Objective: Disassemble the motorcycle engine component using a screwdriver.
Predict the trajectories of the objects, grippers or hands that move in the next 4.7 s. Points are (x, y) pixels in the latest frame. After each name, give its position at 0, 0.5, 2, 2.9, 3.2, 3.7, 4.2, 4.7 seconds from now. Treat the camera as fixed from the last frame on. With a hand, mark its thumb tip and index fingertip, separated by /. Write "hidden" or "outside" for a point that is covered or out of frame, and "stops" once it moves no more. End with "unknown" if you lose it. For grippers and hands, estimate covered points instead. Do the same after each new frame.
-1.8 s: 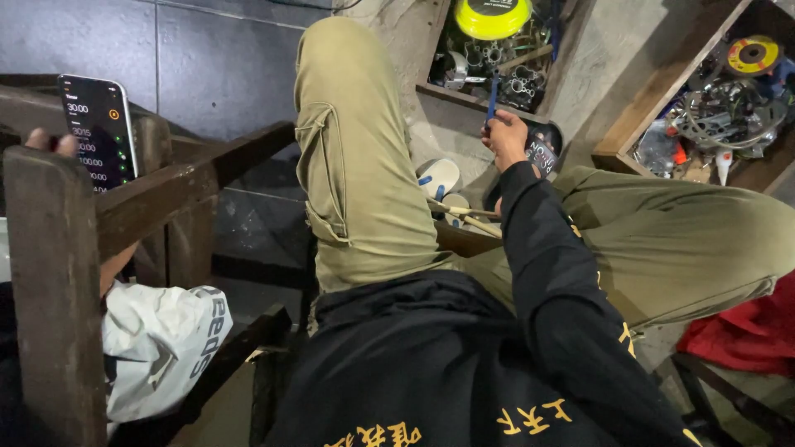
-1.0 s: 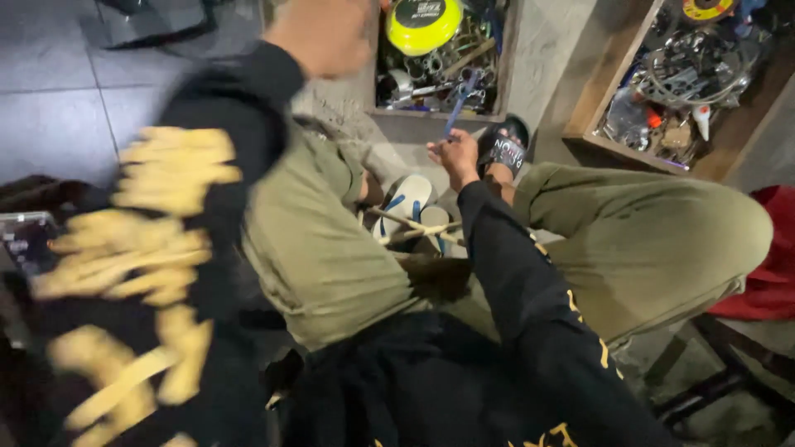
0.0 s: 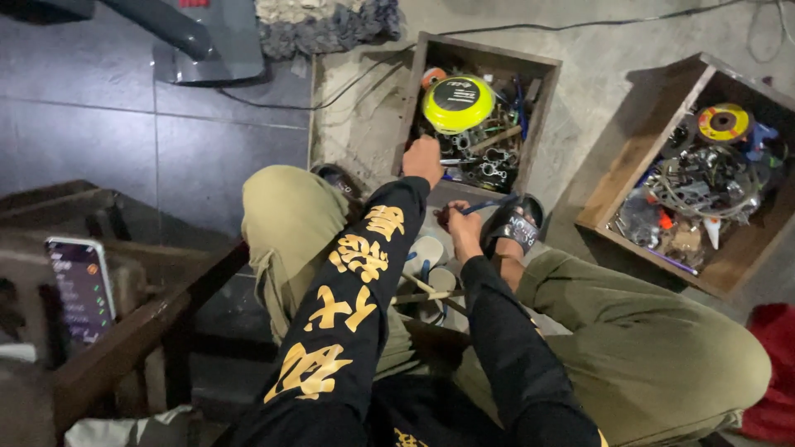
blue-handled brush: (481, 206) (584, 186) (562, 299) (596, 291) (588, 296) (600, 310) (587, 321) (615, 329)
grey metal engine component: (487, 172) (531, 201) (488, 345) (492, 291) (499, 292) (506, 299) (516, 313) (536, 300)
left hand: (433, 160)/(428, 152) (519, 211)/(524, 191) (468, 261)/(510, 230) (470, 216)/(500, 190) (475, 216)/(504, 176) (480, 215)/(507, 192) (482, 219)/(521, 197) (519, 227)/(537, 200)
right hand: (452, 211)/(447, 208) (538, 169)/(521, 167) (580, 348)/(571, 364) (623, 320)/(617, 355) (614, 326)/(615, 368) (625, 344)/(655, 399) (616, 340)/(608, 344) (620, 336)/(635, 325)

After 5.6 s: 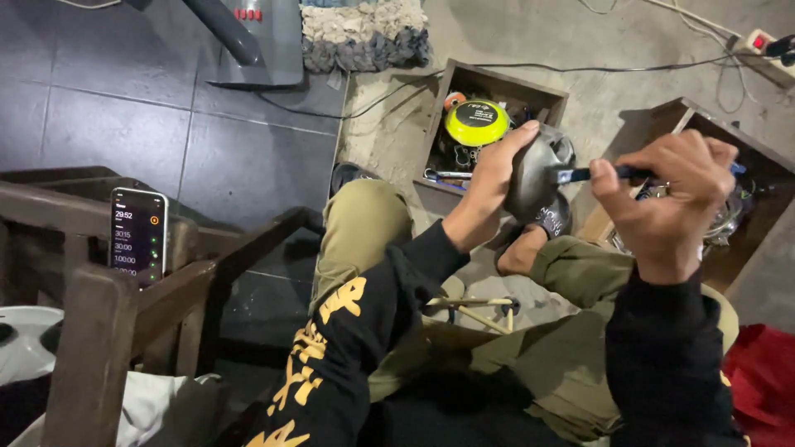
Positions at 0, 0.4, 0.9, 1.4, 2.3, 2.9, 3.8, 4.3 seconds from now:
blue-handled brush: (596, 174) (594, 203) (577, 210) (609, 174) (601, 177) (647, 143) (633, 163) (605, 182)
grey metal engine component: (540, 171) (552, 172) (529, 194) (548, 185) (547, 164) (602, 126) (570, 157) (564, 158)
left hand: (528, 135)/(542, 123) (549, 124)/(569, 132) (524, 148)/(532, 170) (549, 136)/(540, 165) (545, 117)/(554, 128) (608, 83)/(622, 94) (576, 113)/(577, 134) (566, 114)/(576, 121)
right hand: (605, 163)/(621, 180) (579, 189)/(601, 209) (572, 216)/(594, 217) (621, 160)/(634, 187) (597, 160)/(594, 181) (636, 118)/(664, 148) (644, 145)/(658, 163) (607, 174)/(619, 185)

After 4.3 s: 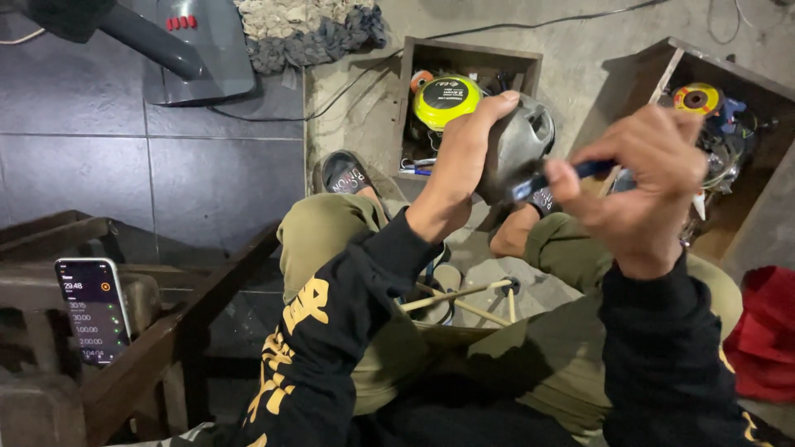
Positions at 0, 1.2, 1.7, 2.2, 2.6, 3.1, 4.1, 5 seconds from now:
blue-handled brush: (562, 175) (569, 173) (556, 182) (573, 173) (569, 174) (566, 180) (561, 179) (587, 146)
left hand: (510, 100)/(526, 103) (497, 100)/(517, 95) (504, 102)/(521, 111) (505, 108)/(522, 103) (507, 107)/(523, 107) (510, 110)/(517, 124) (510, 106)/(525, 102) (511, 99)/(551, 114)
right hand: (559, 169)/(579, 174) (569, 160)/(589, 170) (544, 173)/(573, 180) (577, 169)/(594, 174) (564, 168)/(583, 171) (563, 175)/(577, 177) (551, 173)/(575, 177) (598, 127)/(611, 156)

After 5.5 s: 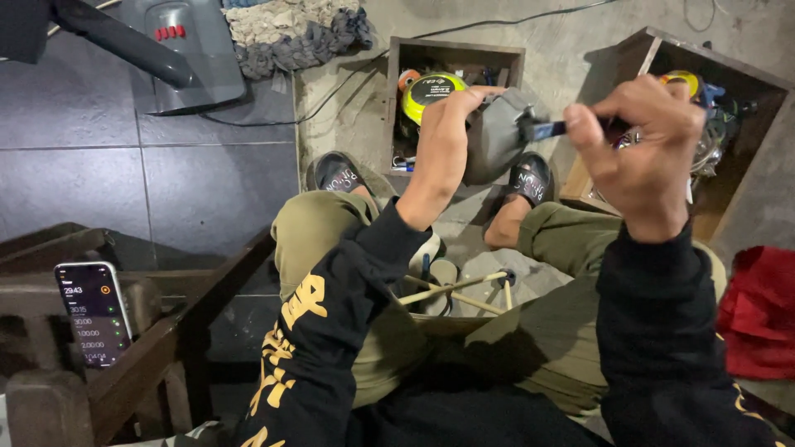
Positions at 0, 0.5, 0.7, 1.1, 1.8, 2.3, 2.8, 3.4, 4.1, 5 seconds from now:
blue-handled brush: (566, 127) (550, 138) (547, 122) (524, 146) (505, 133) (485, 157) (522, 149) (568, 137) (442, 265) (618, 70)
grey metal engine component: (499, 134) (490, 129) (479, 124) (477, 120) (465, 107) (431, 116) (470, 108) (513, 90) (500, 76) (562, 42)
left hand: (470, 92)/(511, 94) (458, 98)/(480, 94) (452, 75)/(465, 94) (454, 75)/(467, 87) (436, 70)/(463, 75) (402, 85)/(430, 83) (437, 74)/(463, 87) (478, 62)/(511, 70) (467, 48)/(520, 57) outside/(514, 54)
right hand: (577, 110)/(592, 136) (547, 119)/(566, 143) (552, 107)/(568, 135) (522, 141)/(547, 155) (517, 124)/(539, 152) (487, 150)/(503, 167) (518, 139)/(538, 158) (579, 129)/(599, 150) (315, 336)/(354, 350) (634, 55)/(649, 74)

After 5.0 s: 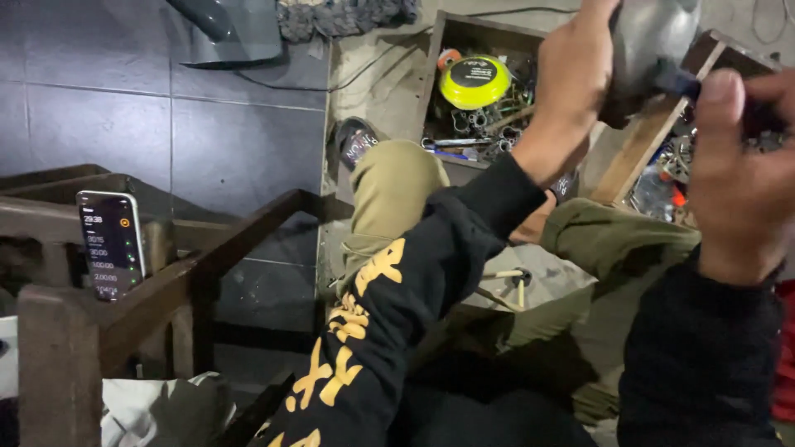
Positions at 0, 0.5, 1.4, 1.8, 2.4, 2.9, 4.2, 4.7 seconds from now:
blue-handled brush: (702, 89) (667, 127) (669, 150) (670, 154) (637, 168) (637, 169) (670, 138) (666, 145)
grey metal engine component: (648, 52) (605, 86) (612, 112) (613, 115) (594, 125) (586, 128) (598, 134) (604, 136)
left hand: outside/(592, 59) (577, 32)/(601, 57) (592, 66)/(611, 62) (595, 66)/(625, 87) (583, 71)/(605, 88) (573, 77)/(533, 107) (590, 85)/(575, 127) (602, 87)/(576, 138)
right hand: (724, 76)/(736, 98) (668, 110)/(668, 144) (669, 142)/(676, 156) (675, 138)/(683, 157) (630, 154)/(636, 169) (634, 155)/(634, 183) (672, 119)/(669, 143) (669, 122)/(663, 135)

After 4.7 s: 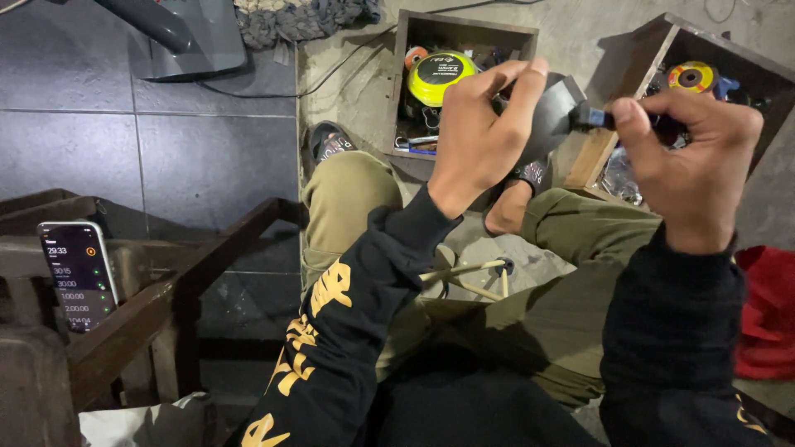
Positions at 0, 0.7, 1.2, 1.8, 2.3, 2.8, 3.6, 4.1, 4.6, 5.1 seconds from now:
blue-handled brush: (616, 119) (607, 133) (589, 116) (562, 125) (588, 110) (590, 107) (573, 133) (560, 146) (572, 126) (585, 107)
grey metal engine component: (548, 115) (539, 112) (528, 100) (530, 92) (541, 106) (532, 113) (531, 112) (535, 118) (529, 115) (528, 114)
left hand: (539, 67)/(523, 120) (516, 60)/(545, 82) (512, 64)/(525, 44) (542, 56)/(557, 91) (552, 60)/(562, 77) (542, 60)/(548, 67) (540, 55)/(548, 47) (549, 56)/(534, 107) (535, 68)/(546, 51) (534, 71)/(549, 55)
right hand: (616, 97)/(614, 110) (609, 114)/(602, 138) (593, 106)/(590, 139) (555, 123)/(560, 143) (591, 102)/(590, 139) (592, 93)/(604, 141) (574, 124)/(580, 154) (556, 141)/(559, 165) (571, 120)/(572, 157) (586, 105)/(586, 138)

